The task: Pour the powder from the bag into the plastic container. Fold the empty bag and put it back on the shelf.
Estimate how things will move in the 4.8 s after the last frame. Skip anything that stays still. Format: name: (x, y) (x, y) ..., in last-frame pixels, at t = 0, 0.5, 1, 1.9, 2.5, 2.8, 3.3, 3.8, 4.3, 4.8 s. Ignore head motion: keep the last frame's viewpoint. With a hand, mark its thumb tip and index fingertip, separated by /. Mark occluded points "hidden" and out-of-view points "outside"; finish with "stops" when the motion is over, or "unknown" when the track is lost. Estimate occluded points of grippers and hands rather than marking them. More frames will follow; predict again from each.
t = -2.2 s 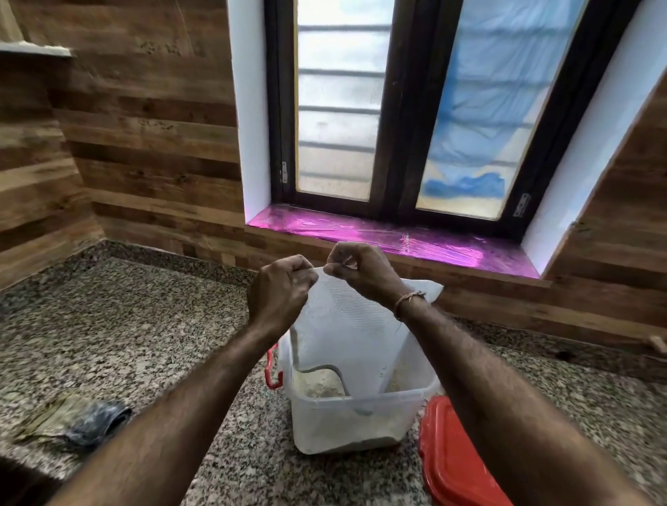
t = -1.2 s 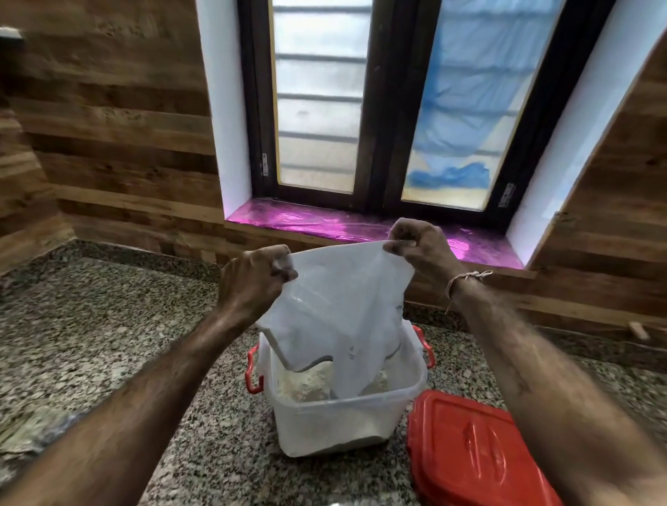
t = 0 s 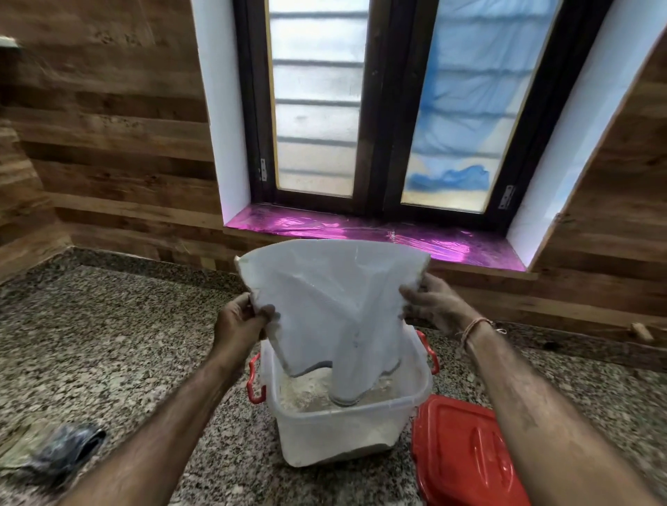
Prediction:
translucent plastic bag: (333, 308) (331, 309) (333, 308) (307, 276) (177, 321) (185, 361) (200, 395) (198, 388) (196, 409) (196, 409)
left hand: (274, 312)/(273, 301) (260, 301)/(261, 297) (271, 297)/(270, 288) (238, 276)/(235, 276) (117, 372)/(111, 388) (138, 403)/(119, 414) (142, 428)/(102, 400) (145, 409)/(131, 392) (221, 330)/(204, 310) (448, 412)/(434, 376)
right hand: (397, 293)/(399, 287) (396, 306)/(396, 299) (402, 292)/(404, 290) (380, 247)/(388, 259) (240, 259)/(228, 262) (228, 314)/(230, 305) (223, 369)/(246, 351) (202, 374)/(222, 360) (235, 311)/(244, 291) (469, 388)/(476, 372)

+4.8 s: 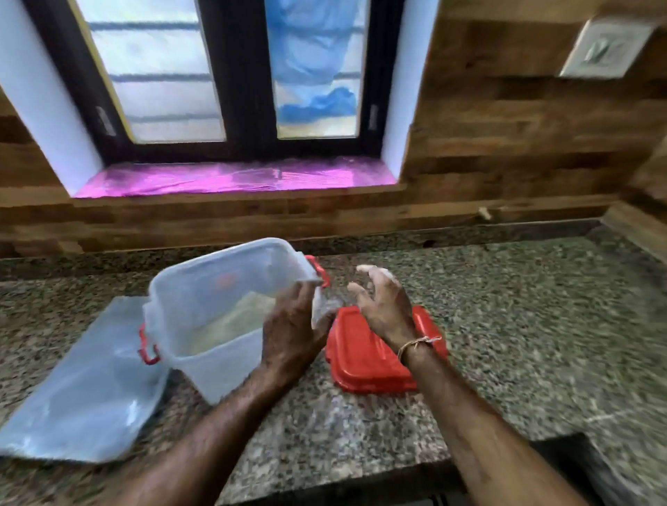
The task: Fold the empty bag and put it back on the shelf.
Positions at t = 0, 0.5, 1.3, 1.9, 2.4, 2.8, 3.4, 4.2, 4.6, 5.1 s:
clear plastic container with red handles: (231, 315) (231, 315) (231, 315) (231, 315) (231, 315) (253, 351) (254, 360) (256, 358) (255, 360) (267, 333)
red plastic lid: (380, 349) (390, 342) (389, 247) (238, 281) (238, 286) (241, 285) (244, 293) (246, 292) (246, 292) (256, 265)
left hand: (333, 309)/(319, 285) (379, 347)/(338, 341) (355, 238)/(317, 230) (186, 290)/(144, 311) (186, 290)/(157, 304) (185, 285)/(158, 299) (188, 285)/(167, 291) (190, 282)/(162, 284) (186, 283)/(172, 284) (203, 261)/(197, 278)
right hand: (350, 286)/(356, 273) (413, 351)/(438, 334) (431, 236)/(440, 243) (277, 245)/(300, 246) (286, 257)/(304, 249) (284, 258)/(305, 248) (296, 272)/(313, 267) (296, 275)/(322, 276) (303, 274)/(316, 277) (307, 253)/(316, 265)

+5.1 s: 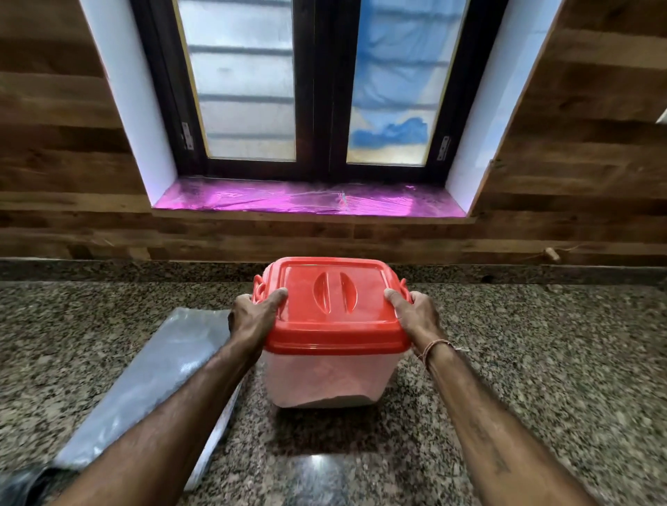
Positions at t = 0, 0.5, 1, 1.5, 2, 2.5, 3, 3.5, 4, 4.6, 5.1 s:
translucent plastic bag: (151, 381) (151, 381) (151, 381) (151, 381) (178, 400) (183, 404) (181, 400) (175, 410) (179, 411) (178, 403) (184, 399)
clear plastic container with red handles: (331, 367) (347, 310) (346, 307) (352, 297) stops
red plastic lid: (333, 297) (350, 254) (349, 249) stops
left hand: (285, 290)/(272, 305) (318, 247)/(301, 254) (316, 235)/(297, 246) (223, 333)/(187, 335) (137, 376)/(111, 376) (134, 395)/(129, 403) (128, 391)/(131, 390) (121, 406)/(120, 411) (155, 366)/(152, 365) (164, 321)/(169, 325) (152, 321)/(154, 326)
right hand: (388, 289)/(393, 301) (392, 247)/(396, 257) (393, 239)/(397, 249) (276, 346)/(287, 356) (214, 379)/(232, 387) (223, 374)/(233, 371) (226, 373)/(227, 370) (229, 353)/(214, 362) (238, 353)/(248, 356) (224, 325)/(229, 327) (231, 323)/(245, 336)

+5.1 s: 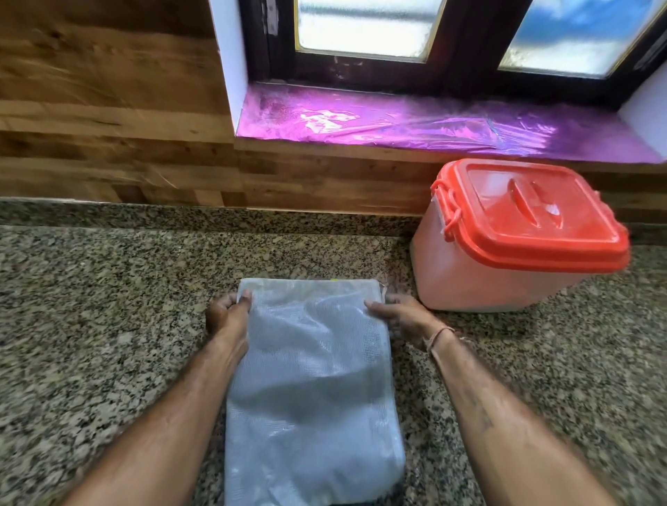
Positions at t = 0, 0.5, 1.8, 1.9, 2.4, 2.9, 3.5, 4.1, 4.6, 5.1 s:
translucent plastic bag: (313, 391) (315, 393) (329, 303) (326, 343) (335, 380) (339, 393) (333, 378) (327, 393) (302, 389) outside
left hand: (250, 290)/(253, 296) (258, 346)/(256, 345) (250, 328)/(239, 343) (251, 368)/(242, 368) (281, 437)/(273, 445) (314, 390)/(293, 368) (296, 340)/(289, 355) (293, 411)/(276, 394) (269, 399)/(256, 389) outside
right hand: (364, 304)/(371, 314) (372, 337)/(378, 345) (403, 301)/(406, 318) (393, 331)/(401, 349) (378, 385)/(381, 387) (379, 381)/(374, 373) (378, 362)/(390, 386) (366, 413)/(375, 401) (359, 400)/(363, 396) outside

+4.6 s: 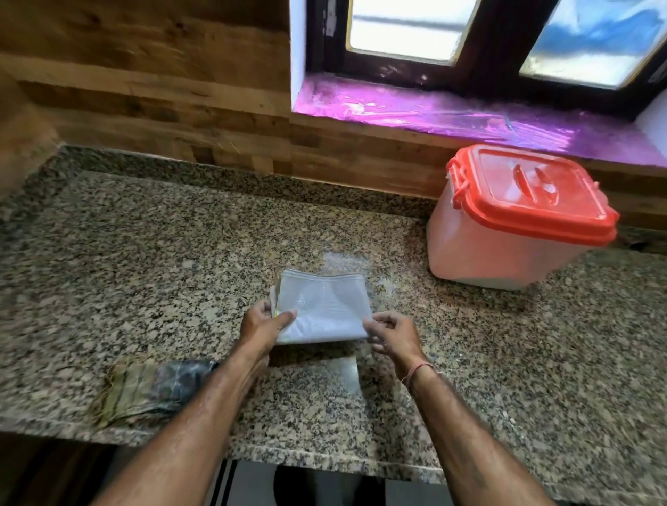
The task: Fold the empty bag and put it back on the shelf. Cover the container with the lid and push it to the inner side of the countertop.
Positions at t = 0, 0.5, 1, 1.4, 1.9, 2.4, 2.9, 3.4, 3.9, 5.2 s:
translucent plastic bag: (321, 308) (75, 469) outside outside outside outside outside outside outside hidden
dirty striped rag: (154, 389) (154, 389) (154, 389) (154, 389) (154, 389) (154, 389) (154, 389) (154, 389) (154, 389) (151, 407)
left hand: (294, 313)/(284, 305) outside outside outside outside outside outside outside outside (185, 377)/(176, 348)
right hand: (366, 326)/(369, 326) (210, 391)/(222, 394) outside outside outside outside outside outside outside outside

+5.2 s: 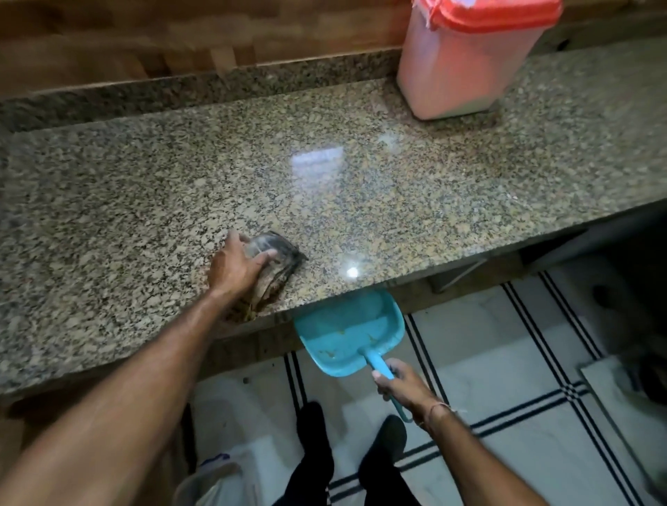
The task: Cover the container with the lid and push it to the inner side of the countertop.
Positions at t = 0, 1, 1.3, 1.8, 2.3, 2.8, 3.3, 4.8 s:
blue dustpan: (350, 332) (366, 331) (371, 333) (383, 321) (415, 311) (454, 302) (484, 289) (505, 266)
dirty striped rag: (266, 269) (272, 255) (293, 280) (297, 261) (278, 251) (408, 230) (455, 230) (477, 146)
left hand: (273, 250)/(248, 237) (275, 239)/(260, 241) (310, 276)/(291, 278) (318, 257)/(302, 263) (294, 250)/(281, 253) (418, 226)/(422, 226) (469, 226)/(460, 230) (494, 146)/(491, 144)
right hand: (376, 374)/(377, 378) (386, 380)/(388, 384) (392, 383)/(394, 389) (398, 366)/(398, 372) (428, 358)/(427, 362) (474, 346)/(473, 349) (496, 328)/(498, 331) (505, 288)/(501, 288)

